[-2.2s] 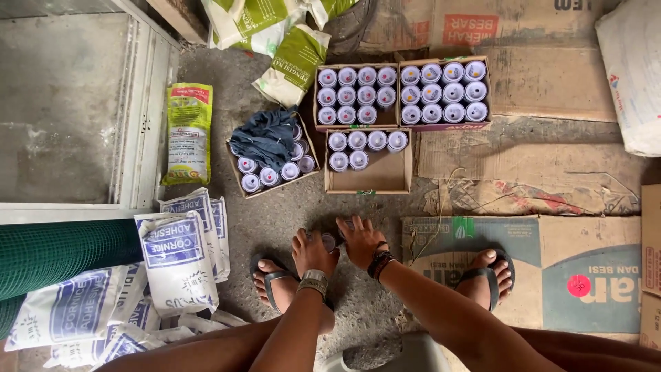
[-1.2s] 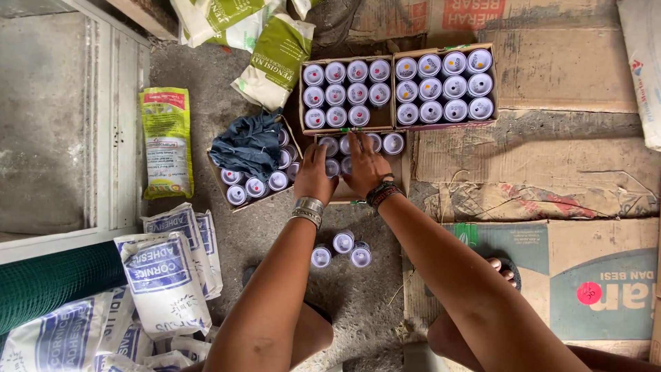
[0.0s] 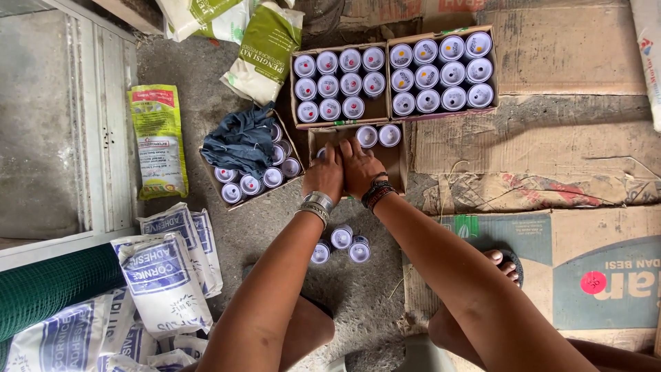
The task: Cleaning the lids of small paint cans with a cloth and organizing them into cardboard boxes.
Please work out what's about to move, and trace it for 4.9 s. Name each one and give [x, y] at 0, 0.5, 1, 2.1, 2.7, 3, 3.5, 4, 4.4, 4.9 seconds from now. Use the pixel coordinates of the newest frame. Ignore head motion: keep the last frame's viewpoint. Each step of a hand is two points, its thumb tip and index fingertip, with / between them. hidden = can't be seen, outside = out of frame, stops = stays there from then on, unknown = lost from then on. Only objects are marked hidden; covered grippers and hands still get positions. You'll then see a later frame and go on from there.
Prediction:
small white-lidded paint can: [323, 154] hidden hidden [273, 223] stops
small white-lidded paint can: [367, 136] [367, 136] [367, 136] [367, 136] [367, 141] [366, 141] [361, 151] [361, 154] [355, 158] [356, 152]
small white-lidded paint can: [389, 135] [389, 135] [389, 135] [389, 135] [389, 137] [388, 137] [383, 146] [383, 146] [376, 151] [377, 148]
left hand: [332, 169]/[334, 157] [338, 185]/[333, 159] [300, 237]/[281, 217] [296, 241]/[269, 216] [291, 231]/[269, 218] [350, 239]/[325, 215] [364, 246]/[339, 216] [364, 247]/[338, 216] [364, 246]/[338, 216] [349, 216]/[345, 206]
right hand: [345, 180]/[339, 144] [349, 177]/[340, 154] [305, 222]/[286, 213] [318, 191]/[316, 183] [366, 158]/[363, 134] [367, 154]/[362, 132] [364, 162]/[364, 143] [362, 167]/[367, 143] [358, 171]/[363, 150] [357, 167]/[363, 144]

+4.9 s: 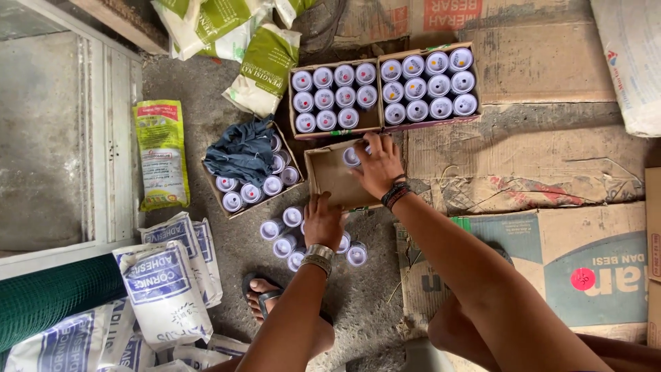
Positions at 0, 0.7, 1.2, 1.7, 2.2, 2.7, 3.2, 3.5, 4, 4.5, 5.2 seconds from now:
dark blue cloth: [241, 152] [241, 152] [242, 145] [237, 142] [287, 171] [486, 166] [426, 107] [414, 211] [375, 279] [344, 219] outside
small white-lidded paint can: [296, 261] [296, 261] [296, 261] [296, 261] [296, 261] [296, 261] [296, 261] [299, 264] [298, 253] [264, 262] [258, 367]
small white-lidded paint can: [352, 156] [338, 183] [351, 221] [349, 220] [348, 229] stops
small white-lidded paint can: [372, 151] hidden hidden hidden [375, 247] stops
left hand: [347, 218]/[343, 208] [337, 204]/[331, 195] [257, 173]/[244, 152] [216, 153]/[212, 153] [262, 176]/[262, 177] [300, 256]/[304, 255] [298, 282]/[287, 268] [311, 271]/[289, 258] [308, 263]/[286, 251] [288, 272]/[262, 251] outside/[276, 364]
right hand: [353, 169]/[358, 147] [344, 192]/[336, 166] [359, 230]/[344, 210] [352, 232]/[347, 204] [291, 176]/[298, 157] [508, 134]/[505, 142] [479, 92]/[477, 97] [426, 163]/[418, 172] [354, 256]/[357, 243] [320, 209]/[343, 149] outside/[221, 337]

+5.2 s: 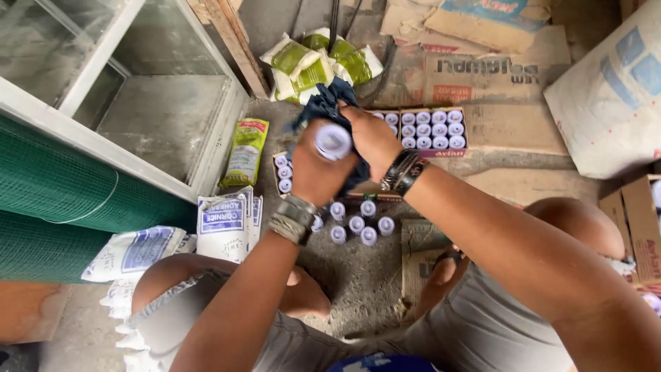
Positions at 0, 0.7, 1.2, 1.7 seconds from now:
dark blue cloth: [330, 109] [415, 46] [334, 153] [373, 57]
left hand: [350, 152]/[342, 134] [360, 152]/[338, 143] [365, 165]/[355, 159] [355, 154]/[345, 146]
right hand: [322, 101]/[328, 113] [447, 13]/[442, 33] [352, 167]/[338, 157] [379, 69]/[379, 66]

